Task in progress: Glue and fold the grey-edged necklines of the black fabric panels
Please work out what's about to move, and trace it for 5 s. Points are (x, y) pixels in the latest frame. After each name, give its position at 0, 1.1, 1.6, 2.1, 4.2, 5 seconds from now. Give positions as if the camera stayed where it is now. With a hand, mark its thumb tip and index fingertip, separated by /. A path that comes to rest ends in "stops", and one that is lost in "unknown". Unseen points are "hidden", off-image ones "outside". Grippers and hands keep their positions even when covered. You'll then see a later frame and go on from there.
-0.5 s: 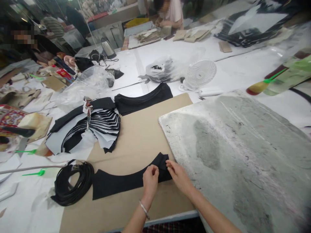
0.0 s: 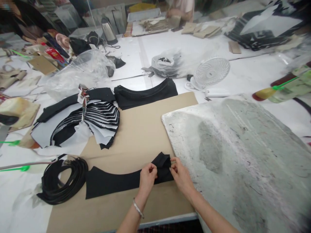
black curved fabric panel: (125, 181) (95, 184) (80, 190) (56, 199) (179, 146) (206, 112)
left hand: (154, 170)/(155, 172) (63, 184)/(61, 188) unknown
right hand: (173, 169)/(170, 162) (161, 163)/(162, 152) (159, 164)/(161, 162) (153, 169)/(151, 166) (228, 133)/(229, 139) (246, 96)/(248, 99)

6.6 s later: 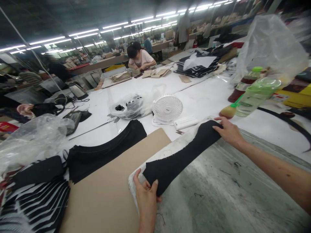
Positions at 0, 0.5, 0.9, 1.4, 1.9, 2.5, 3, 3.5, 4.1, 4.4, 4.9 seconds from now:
black curved fabric panel: (184, 157) (177, 161) (176, 161) (177, 161) (179, 162) (180, 163) (180, 164) (178, 165) (180, 163) (180, 164) (184, 162)
left hand: (154, 178)/(140, 170) (149, 177)/(146, 173) (151, 178)/(147, 174) (153, 179)/(148, 175) (152, 179)/(148, 176) (151, 184)/(148, 177) (151, 184)/(147, 178) (147, 184)/(146, 178) (161, 181)/(158, 166) (162, 181)/(159, 166) (135, 198)/(132, 193)
right hand: (214, 126)/(214, 120) (207, 128)/(205, 128) (208, 130)/(205, 130) (210, 130)/(207, 129) (211, 131)/(208, 131) (208, 132)/(207, 131) (212, 132)/(208, 131) (211, 132)/(209, 131) (204, 135)/(203, 129) (205, 139)/(203, 132) (277, 208)/(265, 185)

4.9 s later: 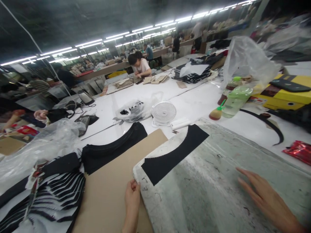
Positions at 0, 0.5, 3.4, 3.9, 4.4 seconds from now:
left hand: (139, 181)/(136, 179) (138, 170)/(137, 170) unknown
right hand: (240, 183)/(235, 168) outside/(242, 210) outside unknown

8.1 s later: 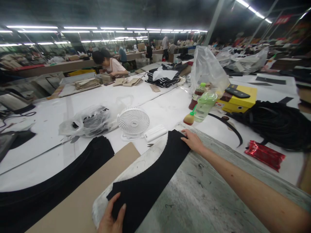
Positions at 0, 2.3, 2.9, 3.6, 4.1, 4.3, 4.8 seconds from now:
black curved fabric panel: (153, 178) (151, 176) (155, 175) (152, 174) (154, 172) (154, 171) (151, 173)
left hand: (122, 203)/(118, 195) (117, 200)/(107, 192) (131, 204)/(132, 187) (135, 204)/(135, 187) unknown
right hand: (182, 138)/(181, 133) (182, 140)/(182, 133) (182, 140)/(182, 133) (182, 139)/(182, 133) (183, 138)/(180, 133) (179, 141)/(175, 137) (175, 142)/(174, 138)

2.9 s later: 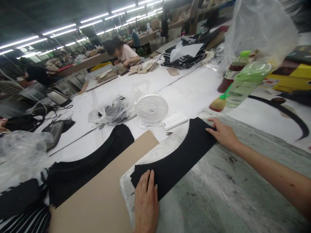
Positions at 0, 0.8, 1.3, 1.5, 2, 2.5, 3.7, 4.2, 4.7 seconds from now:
black curved fabric panel: (175, 162) (172, 162) (174, 160) (174, 160) (171, 160) (172, 161) (182, 156) stops
right hand: (208, 128)/(208, 121) (209, 128)/(208, 121) (211, 127)/(207, 121) (205, 130)/(200, 125) (200, 131)/(199, 126) (196, 136)/(190, 136) outside outside outside

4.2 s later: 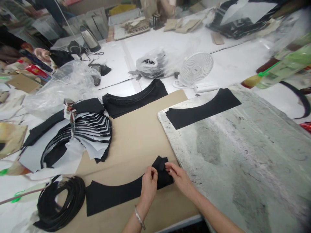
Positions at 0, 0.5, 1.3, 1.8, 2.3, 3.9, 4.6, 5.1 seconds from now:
black curved fabric panel: (127, 192) (123, 193) (88, 209) hidden hidden (136, 201) (184, 159) (194, 143)
left hand: (155, 172)/(157, 175) (147, 171)/(150, 169) (25, 229)/outside unknown
right hand: (170, 170)/(164, 166) (168, 172)/(159, 164) (161, 175)/(155, 165) (160, 176)/(155, 164) (159, 177)/(155, 164) (171, 186)/(171, 181) (231, 147)/(226, 144) (236, 129)/(232, 131)

